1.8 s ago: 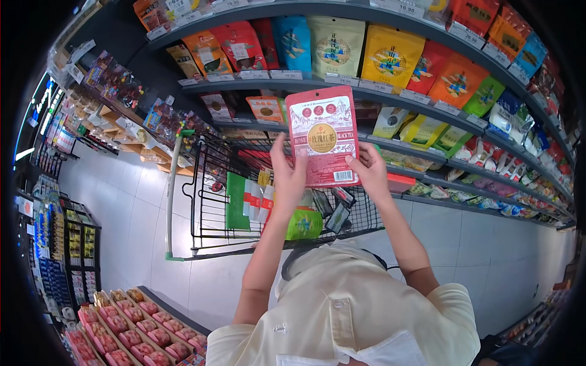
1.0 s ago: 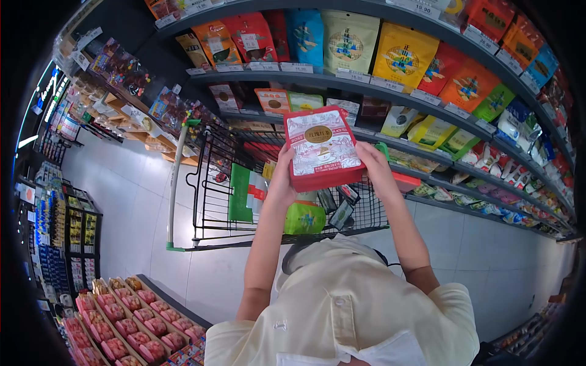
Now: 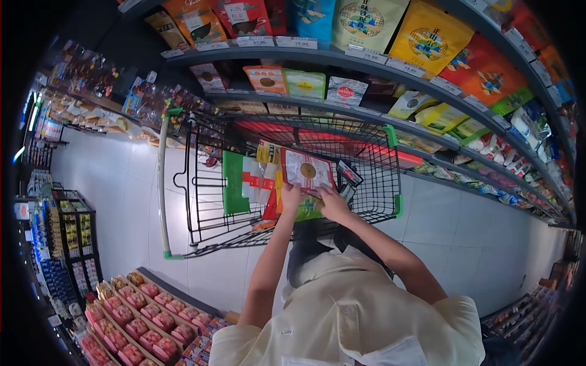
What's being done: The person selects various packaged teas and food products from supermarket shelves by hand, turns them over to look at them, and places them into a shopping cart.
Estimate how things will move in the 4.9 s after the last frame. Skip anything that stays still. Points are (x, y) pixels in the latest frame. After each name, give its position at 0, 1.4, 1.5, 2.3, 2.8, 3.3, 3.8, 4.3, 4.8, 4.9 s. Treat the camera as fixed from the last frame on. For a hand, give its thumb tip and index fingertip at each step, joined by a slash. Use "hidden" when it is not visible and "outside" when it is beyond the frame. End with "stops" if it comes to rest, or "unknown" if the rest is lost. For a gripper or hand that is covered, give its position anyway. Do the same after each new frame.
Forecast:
red and white rose tea pouch: (308, 171) (307, 146) stops
white and yellow tea pouch: (408, 104) (408, 104) (408, 104) (408, 104) (408, 104) (414, 109) (426, 133) (374, 178) (356, 193) (356, 191)
left hand: (300, 183)/(296, 179) (319, 210)/(319, 210) (323, 213)/(322, 212) (319, 211)/(320, 212) (317, 210)/(317, 210) (318, 209)/(318, 209) (365, 185)/(355, 174) (373, 187)/(367, 180) (357, 202)/(351, 197) (358, 201)/(352, 196)
right hand: (318, 203)/(320, 188) (381, 69)/(382, 65) (384, 71)/(384, 67) (397, 85)/(397, 79) (396, 89)/(398, 82) (420, 106)/(419, 101) (437, 133)/(435, 127) (420, 103)/(420, 95) (419, 84)/(419, 82) (418, 85)/(418, 84)

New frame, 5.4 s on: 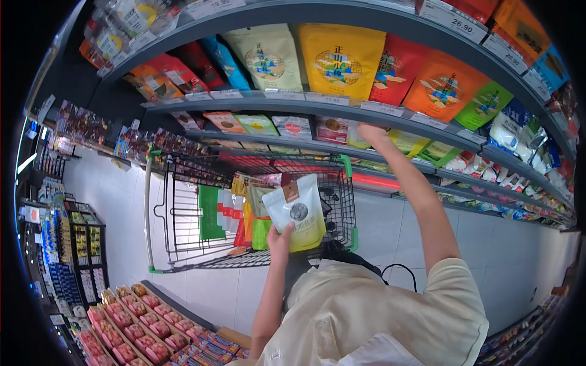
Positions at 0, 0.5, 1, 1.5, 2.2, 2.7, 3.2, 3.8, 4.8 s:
white and yellow tea pouch: (297, 214) (290, 190) (287, 183) (277, 191) (244, 185) (254, 187) (255, 185) (284, 223) (324, 205)
left hand: (292, 224)/(288, 218) (277, 199)/(278, 192) (267, 211)/(271, 201) (254, 215)/(261, 209) (251, 214)/(250, 197) (247, 216)/(252, 204) (249, 215)/(254, 203) (252, 219)/(270, 220) (260, 246)/(260, 242)
right hand: (361, 117)/(361, 112) (323, 190)/(316, 188) (308, 207)/(305, 198) (298, 211)/(295, 202) (262, 246)/(257, 232) (277, 222)/(278, 211) (279, 221)/(280, 210) (293, 240)/(288, 231) (307, 256)/(315, 256)

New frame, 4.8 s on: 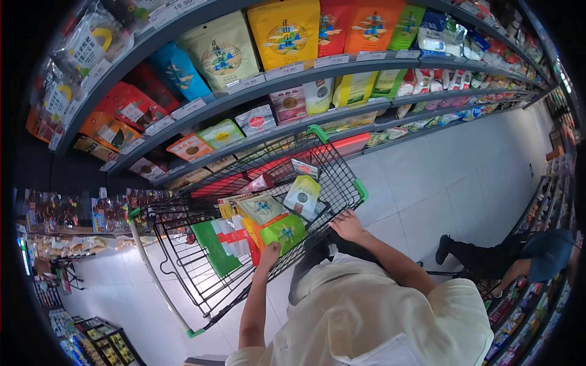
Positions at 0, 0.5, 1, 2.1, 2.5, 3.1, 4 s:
green Tieguanyin tea pouch: (388, 83) (388, 83) (388, 83) (388, 83) (388, 83) (396, 82) (415, 117)
wire shopping cart with green trim: (255, 224) (264, 226) (320, 221) (376, 176) (373, 179) (383, 170) (383, 170)
left hand: (281, 246)/(279, 244) (287, 265)/(283, 270) (330, 256)/(326, 262) (263, 252)/(243, 250) (273, 252)/(253, 250) (360, 222)/(353, 217) (424, 131)/(412, 129)
right hand: (331, 226)/(337, 222) (346, 231)/(351, 226) (390, 221)/(393, 216) (431, 185)/(432, 185) (413, 99)/(416, 89) (412, 81)/(410, 79) (447, 120)/(435, 114)

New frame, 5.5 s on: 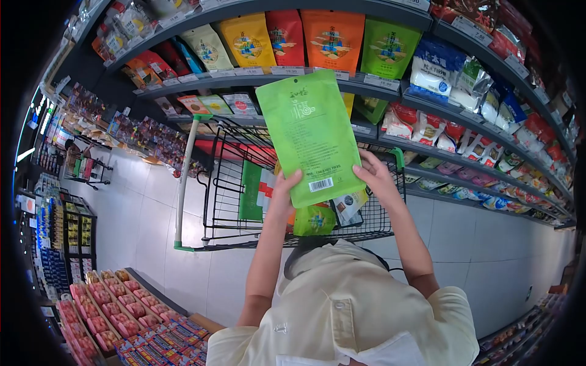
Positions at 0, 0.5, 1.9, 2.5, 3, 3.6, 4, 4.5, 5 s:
green Tieguanyin tea pouch: (310, 137) (317, 141) (317, 187) (316, 176) (329, 184) stops
green Tieguanyin tea pouch: (371, 109) (371, 109) (371, 109) (371, 109) (371, 112) (371, 115) (374, 117) (350, 158) (329, 155)
left hand: (298, 170)/(300, 159) (300, 166)/(303, 156) (306, 192)/(306, 181) (302, 182)/(299, 177) (298, 207)/(298, 203) (298, 215)/(300, 214) (301, 207)/(302, 204) (334, 172)/(331, 161) (305, 160)/(308, 155)
right hand: (356, 168)/(356, 150) (356, 168)/(354, 154) (336, 205)/(332, 198) (361, 170)/(363, 164) (383, 100)/(390, 95) (389, 110)/(387, 110) (392, 128)/(392, 124) (374, 139)/(371, 129) (352, 186)/(351, 171)

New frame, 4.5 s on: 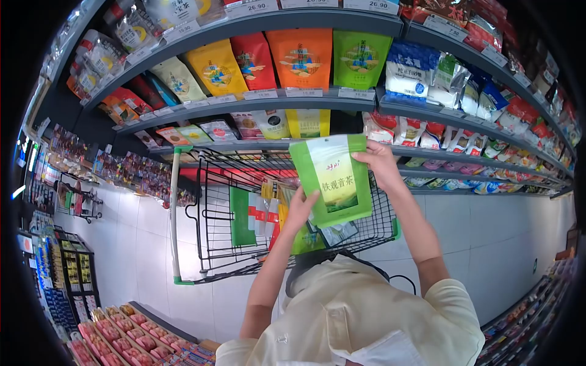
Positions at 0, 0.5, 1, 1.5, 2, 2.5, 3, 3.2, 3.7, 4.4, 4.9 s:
green Tieguanyin tea pouch: (332, 179) (312, 178) (318, 157) (292, 165) (298, 163) (304, 177) (318, 234) (308, 226) (283, 193) (264, 191) (264, 191)
left hand: (319, 194)/(314, 182) (288, 186)/(291, 180) (309, 201)/(289, 181) (282, 191)/(283, 179) (281, 192)/(286, 179) (282, 190)/(289, 184) (299, 233)/(299, 230) (288, 215)/(286, 210) (272, 197)/(271, 192) (307, 203)/(305, 194) (315, 207)/(317, 202)
right hand: (355, 157)/(350, 147) (338, 207)/(336, 190) (337, 194)/(340, 175) (331, 207)/(331, 182) (341, 193)/(338, 176) (339, 191)/(337, 186) (335, 230)/(334, 220) (326, 221)/(325, 217) (303, 206)/(299, 198) (364, 102)/(368, 99) (358, 107)/(362, 103)

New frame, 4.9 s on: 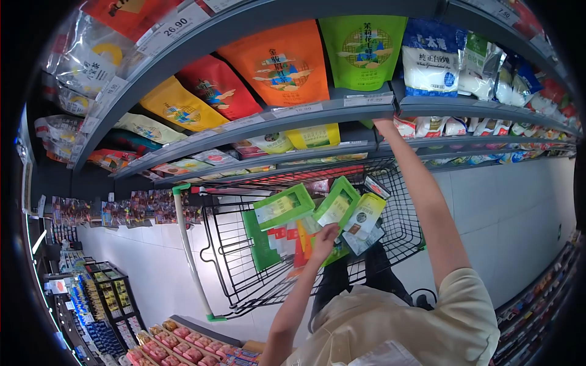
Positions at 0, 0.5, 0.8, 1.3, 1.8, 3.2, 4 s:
green Tieguanyin tea pouch: (368, 124) (377, 137) (389, 185) (333, 187) (326, 190) (313, 210) (317, 222)
left hand: (335, 232)/(337, 225) (346, 243)/(345, 231) (353, 236)/(329, 214) (330, 239)/(319, 223) (321, 244)/(310, 228) (292, 257)/(304, 235) (304, 260)/(300, 241)
right hand: (370, 103)/(373, 96) (400, 147)/(399, 138) (424, 180)/(420, 176) (387, 230)/(380, 202) (375, 248)/(373, 215) (375, 255)/(368, 224) (369, 257)/(361, 225)

